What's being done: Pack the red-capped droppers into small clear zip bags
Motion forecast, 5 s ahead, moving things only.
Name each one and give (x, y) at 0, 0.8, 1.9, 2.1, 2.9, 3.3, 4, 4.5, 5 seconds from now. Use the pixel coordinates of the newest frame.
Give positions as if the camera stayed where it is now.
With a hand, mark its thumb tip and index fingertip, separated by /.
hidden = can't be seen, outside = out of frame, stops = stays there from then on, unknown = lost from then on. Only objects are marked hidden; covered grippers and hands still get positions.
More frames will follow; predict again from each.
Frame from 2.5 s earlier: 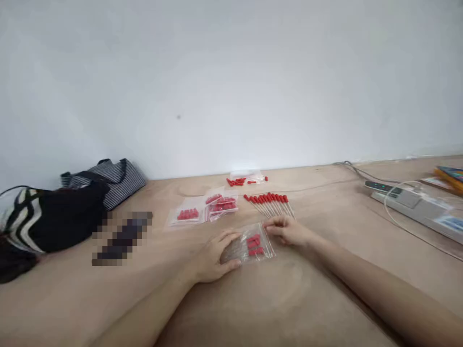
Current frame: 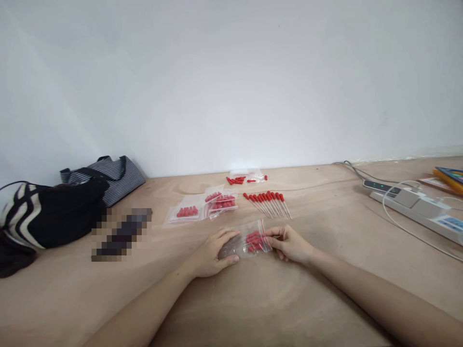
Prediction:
clear zip bag: (247, 241) (245, 242) (244, 242) (245, 242) (244, 238) (243, 237) (242, 241) (251, 232) (249, 228)
red-capped dropper: (255, 238) (242, 236) hidden hidden hidden hidden hidden hidden hidden
red-capped dropper: hidden hidden (287, 198) (285, 215) (258, 238) (252, 243) (242, 250) hidden hidden
left hand: (238, 258)/(241, 234) (237, 257)/(242, 234) (235, 254)/(240, 233) (235, 254)/(240, 234) (235, 252)/(239, 231) (235, 249)/(239, 231) (236, 253)/(240, 231) (236, 232)/(245, 224) (241, 247)/(243, 249)
right hand: (261, 240)/(258, 242) (254, 241)/(251, 241) (284, 193)/(286, 189) (286, 205)/(289, 197) (268, 234)/(273, 233) (262, 240)/(262, 238) (254, 251)/(260, 248) (278, 245)/(272, 236) (269, 247)/(263, 247)

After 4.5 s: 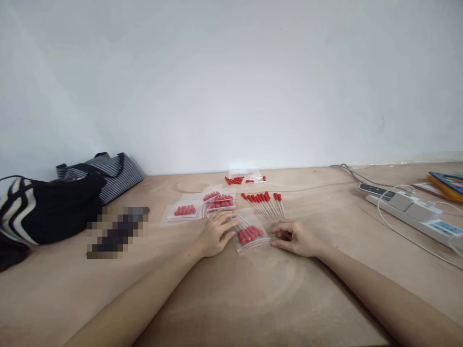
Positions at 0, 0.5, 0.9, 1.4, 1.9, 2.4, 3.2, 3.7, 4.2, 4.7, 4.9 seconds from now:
clear zip bag: (248, 232) (246, 228) (245, 225) (246, 225) (246, 223) (248, 224) (245, 224) (245, 225) (253, 225) (288, 200) (298, 199)
left hand: (233, 231)/(243, 224) (238, 247)/(239, 249) (246, 247)/(243, 245) (246, 240)/(246, 243) (250, 240)/(249, 241) (235, 240)/(236, 242) (238, 239)/(236, 242) (238, 240)/(234, 245) (223, 220)/(225, 222) (174, 207)/(172, 205) (168, 213)/(165, 206)
right hand: (275, 245)/(269, 236) (266, 248)/(259, 247) (261, 240)/(260, 245) (261, 239)/(264, 243) (256, 239)/(258, 242) (262, 237)/(263, 240) (246, 237)/(252, 243) (263, 236)/(268, 238) (276, 221)/(274, 223) (302, 200)/(312, 198) (310, 200)/(318, 196)

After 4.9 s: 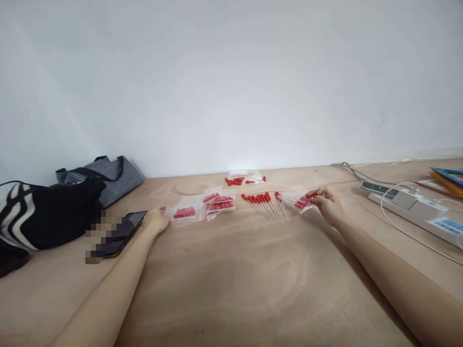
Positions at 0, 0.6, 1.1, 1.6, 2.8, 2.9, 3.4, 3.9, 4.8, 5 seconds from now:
clear zip bag: hidden hidden (173, 198) (168, 192) (237, 245) (235, 245) (238, 244) (240, 243) (249, 243) (251, 242)
red-capped dropper: (282, 205) (282, 205) hidden hidden (282, 200) (280, 214) (278, 221) (256, 241) (258, 244) (260, 240)
stack of empty clear zip bags: (179, 213) (181, 211) (183, 204) (188, 196) (190, 226) stops
left hand: (168, 216)/(165, 208) (170, 212)/(167, 210) (169, 197)/(169, 187) (162, 201)/(155, 196) (236, 268)/(244, 243) (244, 266)/(248, 235) unknown
right hand: (311, 199)/(319, 195) (316, 202)/(318, 197) (303, 208)/(295, 202) (296, 204)/(292, 203) (279, 198)/(281, 196) (277, 211)/(284, 197) (279, 215)/(286, 209) (269, 230)/(266, 227) (272, 242)/(273, 238) (273, 238)/(274, 234)

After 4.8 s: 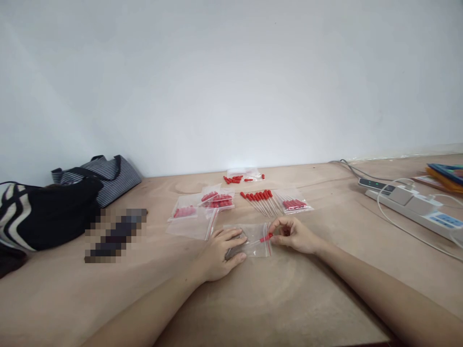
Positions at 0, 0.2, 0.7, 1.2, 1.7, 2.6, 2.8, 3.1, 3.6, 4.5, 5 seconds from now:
red-capped dropper: (257, 241) (259, 238) (250, 246) (250, 249) (250, 249) (250, 249) (250, 249) (250, 249) (250, 249) hidden hidden
red-capped dropper: hidden hidden (275, 201) (275, 201) (273, 201) (283, 218) (283, 218) (275, 223) (257, 237) hidden hidden
right hand: (270, 240)/(272, 235) (271, 235)/(273, 231) (262, 243)/(266, 238) (268, 245)/(270, 243) (269, 203)/(269, 200) (281, 212)/(288, 200) (285, 209)/(294, 204) (285, 211)/(290, 210) (268, 232)/(270, 231) (274, 199)/(274, 196) (274, 194)/(276, 182)

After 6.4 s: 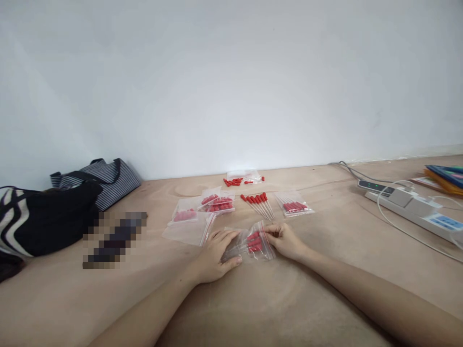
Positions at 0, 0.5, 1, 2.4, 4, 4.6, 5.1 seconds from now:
red-capped dropper: (268, 204) (268, 204) (269, 200) (260, 232) hidden hidden hidden
red-capped dropper: hidden hidden hidden (266, 205) hidden (283, 226) (276, 231)
right hand: (260, 235)/(256, 237) (271, 202)/(272, 201) (268, 196)/(269, 189) (263, 228)/(263, 231) unknown

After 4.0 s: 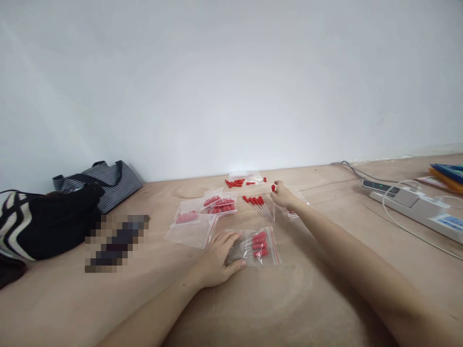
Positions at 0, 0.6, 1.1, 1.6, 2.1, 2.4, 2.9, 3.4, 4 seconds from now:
clear zip bag: (254, 248) (253, 244) (252, 242) (251, 242) (250, 243) (250, 244) (259, 244) (254, 231) (250, 228)
red-capped dropper: hidden (287, 228) (280, 233) (266, 249) (253, 253) (250, 254) hidden hidden hidden
left hand: (244, 262)/(245, 236) (244, 258)/(243, 235) (244, 257)/(243, 235) (244, 258)/(243, 235) (245, 258)/(244, 236) (244, 258)/(245, 236) (243, 248)/(254, 234) (247, 256)/(252, 252) (244, 245)/(250, 247)

